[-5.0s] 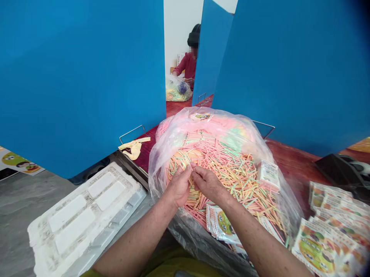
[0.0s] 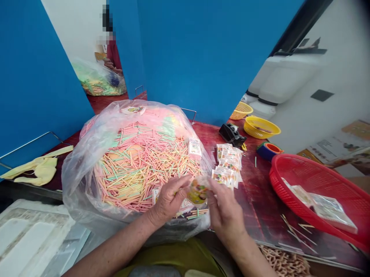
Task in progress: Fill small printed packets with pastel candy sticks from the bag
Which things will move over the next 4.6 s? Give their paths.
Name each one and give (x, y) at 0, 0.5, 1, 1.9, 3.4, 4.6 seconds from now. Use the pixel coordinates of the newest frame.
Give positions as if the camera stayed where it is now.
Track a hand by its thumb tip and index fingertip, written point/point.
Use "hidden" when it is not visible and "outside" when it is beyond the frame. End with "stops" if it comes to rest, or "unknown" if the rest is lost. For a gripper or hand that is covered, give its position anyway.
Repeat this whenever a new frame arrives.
small printed candy packet: (198, 191) (222, 182) stops
bunch of pastel candy sticks: hidden hidden (132, 164) (134, 168) (171, 172) (191, 180)
right hand: (213, 193)/(210, 175) (155, 174)/(154, 178) (138, 168)/(136, 169) (136, 149)/(133, 149) (176, 169)/(175, 176) (203, 182)/(196, 180)

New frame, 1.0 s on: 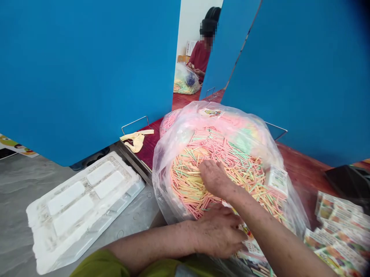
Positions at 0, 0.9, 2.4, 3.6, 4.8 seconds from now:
small printed candy packet: (246, 233) (246, 233) (246, 233) (271, 245) (331, 273)
bunch of pastel candy sticks: (199, 168) (210, 177) (258, 207) (301, 243) hidden
left hand: (246, 247)/(240, 244) (207, 161)/(213, 164) (261, 224)/(270, 215) (278, 234)/(268, 239) (257, 262)/(247, 248)
right hand: (206, 175)/(201, 174) (220, 160)/(214, 157) (268, 207)/(263, 215) (330, 261)/(313, 248) (332, 251)/(322, 237)

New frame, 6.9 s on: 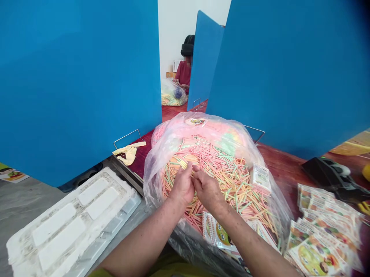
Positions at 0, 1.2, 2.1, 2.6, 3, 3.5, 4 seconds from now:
small printed candy packet: (224, 233) (224, 233) (230, 222) (229, 217) (229, 216) (243, 223) (286, 246)
bunch of pastel candy sticks: (187, 166) (235, 207) (254, 220) (266, 215) (256, 212) hidden hidden
left hand: (193, 161)/(196, 167) (243, 218)/(240, 217) (232, 212)/(226, 213) (234, 208)/(224, 209) (236, 209)/(226, 211) (244, 216)/(250, 211) (303, 266)/(298, 239)
right hand: (195, 177)/(191, 182) (245, 205)/(238, 210) (263, 228)/(254, 229) (278, 220)/(271, 215) (273, 220)/(262, 212) (270, 227)/(257, 204) (323, 276)/(336, 249)

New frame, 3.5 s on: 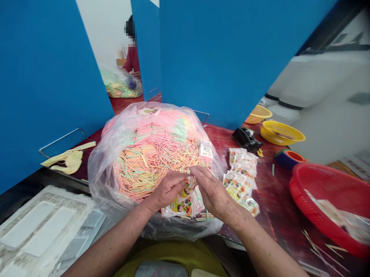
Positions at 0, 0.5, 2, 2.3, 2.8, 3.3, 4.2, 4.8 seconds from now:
small printed candy packet: (187, 188) (213, 192) (226, 190) (233, 188) (246, 184) (242, 190) stops
left hand: (186, 182)/(192, 177) (220, 200)/(220, 184) (236, 186)/(232, 187) (237, 200)/(232, 182) (255, 195)/(241, 172) (209, 170)/(206, 164) (184, 218)/(180, 223) (130, 177)/(133, 186)
right hand: (201, 182)/(189, 168) (228, 201)/(230, 181) (254, 199)/(248, 194) (251, 195)/(251, 184) (257, 191)/(251, 177) (249, 181)/(260, 168) (168, 174)/(170, 180) (153, 176)/(152, 178)

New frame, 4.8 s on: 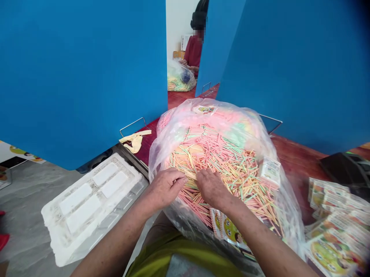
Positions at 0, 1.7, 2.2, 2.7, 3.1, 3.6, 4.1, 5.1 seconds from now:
small printed candy packet: (232, 230) (232, 230) (232, 230) (232, 230) (232, 230) (232, 230) (232, 230) (240, 225)
bunch of pastel candy sticks: (190, 176) hidden hidden (203, 169) (203, 168) (202, 166) (219, 187) (250, 211)

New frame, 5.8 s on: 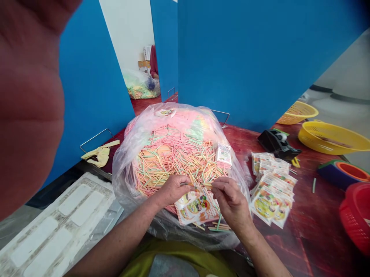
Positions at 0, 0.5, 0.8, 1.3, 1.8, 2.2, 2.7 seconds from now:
small printed candy packet: (191, 198) (191, 199) (189, 197) (187, 186) (189, 185) (186, 187) (194, 197)
single pastel candy stick: hidden hidden hidden (201, 163) (199, 170) (188, 177) hidden
left hand: (193, 187)/(192, 190) (197, 188)/(192, 195) (191, 185)/(196, 189) (182, 180)/(186, 181) (182, 180)/(187, 177) (182, 181)/(188, 180) (197, 203)/(196, 200)
right hand: (216, 189)/(211, 186) (211, 194)/(199, 191) (201, 200)/(193, 185) (205, 168)/(201, 164) (213, 169)/(211, 166) (195, 179)/(190, 169) (205, 199)/(199, 188)

